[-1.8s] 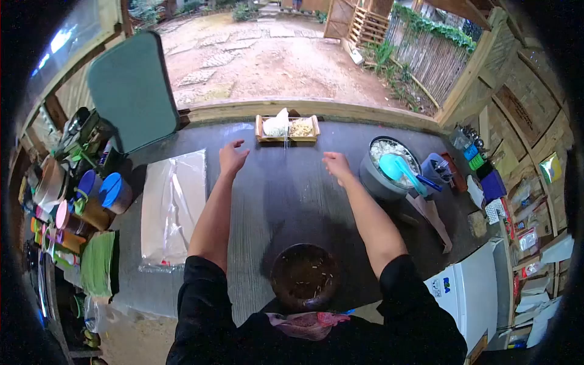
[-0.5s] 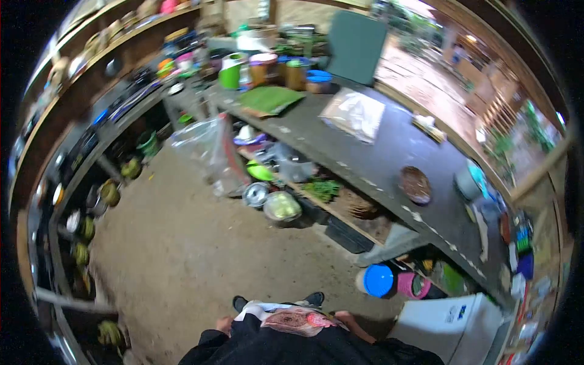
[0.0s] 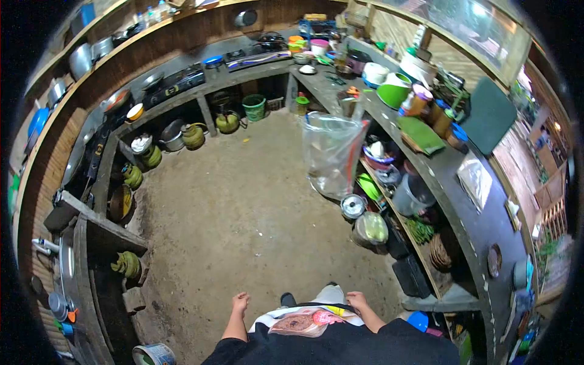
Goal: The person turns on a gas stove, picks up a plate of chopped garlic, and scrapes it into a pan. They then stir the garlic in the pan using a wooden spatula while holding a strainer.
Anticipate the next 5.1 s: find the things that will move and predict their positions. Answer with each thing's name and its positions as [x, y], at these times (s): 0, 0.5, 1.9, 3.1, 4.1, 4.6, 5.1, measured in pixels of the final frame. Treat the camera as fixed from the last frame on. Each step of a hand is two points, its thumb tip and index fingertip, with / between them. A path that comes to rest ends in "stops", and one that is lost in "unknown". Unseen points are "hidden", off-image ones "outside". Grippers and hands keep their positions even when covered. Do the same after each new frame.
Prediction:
left hand: [249, 296]/[247, 293] [240, 273]/[243, 271] [235, 102]/[234, 104] [254, 43]/[251, 42] stops
right hand: [347, 298]/[346, 295] [333, 254]/[330, 256] [295, 116]/[295, 117] [279, 51]/[281, 51] [277, 56]/[278, 57] stops

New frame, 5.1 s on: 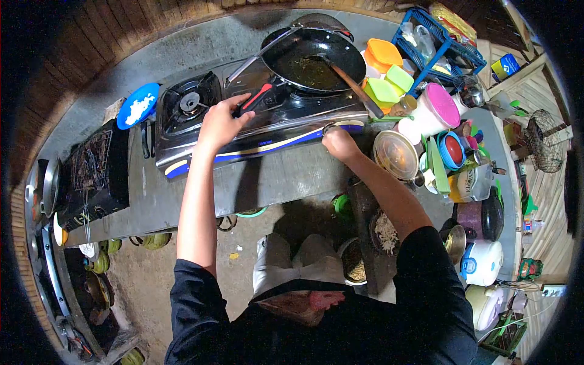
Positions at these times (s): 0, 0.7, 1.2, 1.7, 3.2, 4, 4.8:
brown woven plate: [384, 232] [384, 232] [384, 232] [384, 232] [390, 228] [394, 229] [438, 218]
chopped white garlic: [386, 232] [386, 232] [386, 232] [386, 232] [386, 232] [386, 232] [435, 202]
left hand: [252, 114]/[247, 94] [228, 127]/[214, 99] [231, 281]/[228, 270] [236, 264]/[236, 256] [373, 234]/[366, 228] [374, 238]/[370, 228] [417, 229]/[417, 216]
right hand: [323, 142]/[328, 144] [342, 141]/[345, 142] [339, 269]/[341, 266] [349, 295]/[351, 292] [389, 241]/[390, 233] [393, 246]/[396, 235] [437, 228]/[432, 215]

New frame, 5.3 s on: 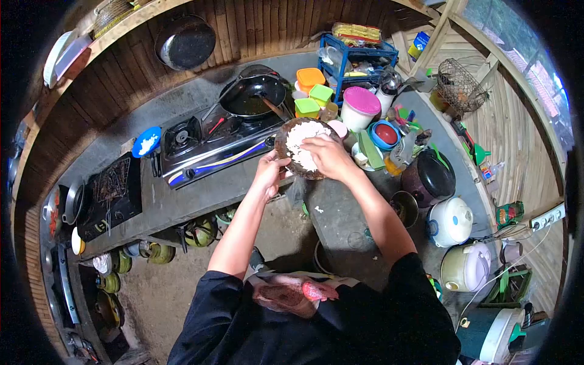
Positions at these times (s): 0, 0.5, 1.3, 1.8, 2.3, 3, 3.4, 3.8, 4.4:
brown woven plate: [307, 148] [276, 133] [231, 121] [227, 110] [239, 91] [241, 86] [237, 84] [232, 86] [229, 84]
chopped white garlic: [304, 141] [277, 130] [235, 120] [231, 108] [240, 90] [240, 83] [236, 78] [235, 85] [230, 85]
left hand: [291, 159]/[290, 149] [260, 146]/[262, 136] [218, 135]/[222, 125] [216, 124]/[219, 116] [228, 104]/[229, 97] [233, 99]/[234, 93] [226, 98]/[228, 92] [219, 99]/[221, 93] [217, 99]/[219, 92]
right hand: [315, 155]/[305, 149] [293, 150]/[285, 133] [252, 119]/[252, 109] [250, 113]/[245, 105] [258, 90]/[252, 88] [245, 93]/[240, 89] [238, 92]/[237, 92] [253, 72]/[242, 67] [240, 79]/[238, 76]

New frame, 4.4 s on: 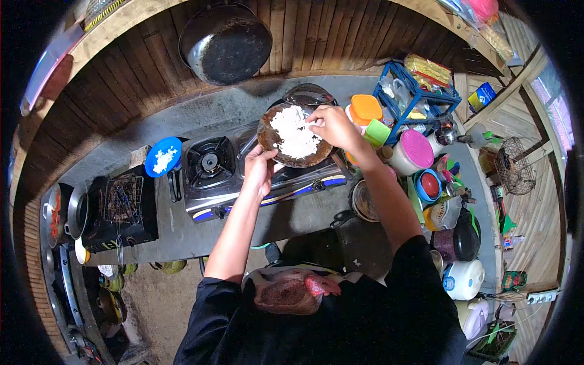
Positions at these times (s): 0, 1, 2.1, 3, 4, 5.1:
brown woven plate: [296, 134] [286, 123] [265, 117] [260, 117] [268, 116] [275, 117]
chopped white garlic: [296, 132] [283, 121] [303, 110] [300, 143] stops
left hand: [276, 151]/[278, 139] [273, 138]/[272, 128] [254, 134]/[251, 124] [249, 132]/[247, 124] [257, 132]/[255, 123] [263, 133]/[263, 124]
right hand: [313, 128]/[309, 122] [289, 140]/[277, 132] [302, 110]/[299, 106] [310, 130]/[302, 129] [292, 106]/[291, 105] [289, 129]/[280, 126]

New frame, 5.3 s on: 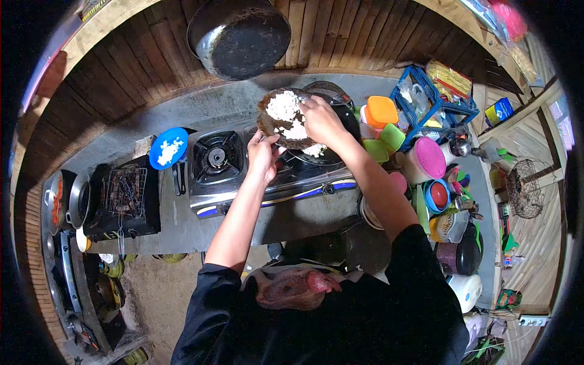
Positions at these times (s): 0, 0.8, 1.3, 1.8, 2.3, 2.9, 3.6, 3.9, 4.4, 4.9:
brown woven plate: [290, 118] [295, 116] [292, 116] [289, 112] [284, 106] [285, 103] [284, 115] [299, 141] [347, 248] [366, 276]
left hand: [277, 136]/[274, 124] [280, 134]/[278, 123] [278, 132]/[277, 122] [280, 127]/[276, 118] [279, 122]/[267, 113] [279, 121]/[268, 113] [275, 135]/[266, 125] [283, 162]/[276, 148] [327, 263]/[322, 248] [349, 281]/[350, 272]
right hand: [308, 116]/[301, 110] [290, 133]/[278, 127] [300, 129]/[290, 123] [298, 130]/[292, 126] [319, 120]/[313, 119] [312, 127]/[303, 121] [331, 127]/[331, 121] [340, 151]/[344, 142] [367, 265]/[374, 255] [371, 293]/[377, 288]

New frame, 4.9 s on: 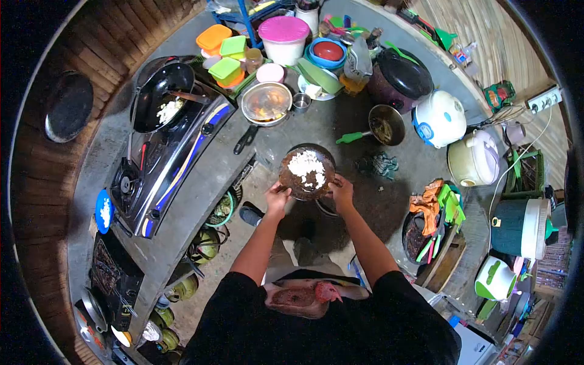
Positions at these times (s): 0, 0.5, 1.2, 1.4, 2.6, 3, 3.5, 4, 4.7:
brown woven plate: [308, 172] [315, 162] [312, 158] stops
wooden-handled spatula: [190, 97] [190, 97] [190, 97] [190, 97] [166, 95] [165, 103] [166, 100] stops
long-handled wire strainer: [157, 68] [157, 68] [157, 68] [157, 68] [154, 73] [145, 85] [124, 78] [121, 76] [123, 87]
left hand: [291, 189]/[285, 181] [300, 178]/[294, 169] [266, 180]/[263, 169] [225, 173]/[222, 160] [135, 143]/[128, 138] [123, 140]/[122, 144] [112, 151]/[112, 158] [119, 158]/[124, 161] [126, 166]/[132, 169]
right hand: [329, 184]/[333, 175] [337, 171]/[340, 163] [290, 167]/[292, 159] [249, 146]/[250, 138] [184, 98]/[178, 91] [184, 105]/[164, 99] [186, 94]/[180, 92] [184, 94]/[175, 91] [181, 93]/[174, 91]

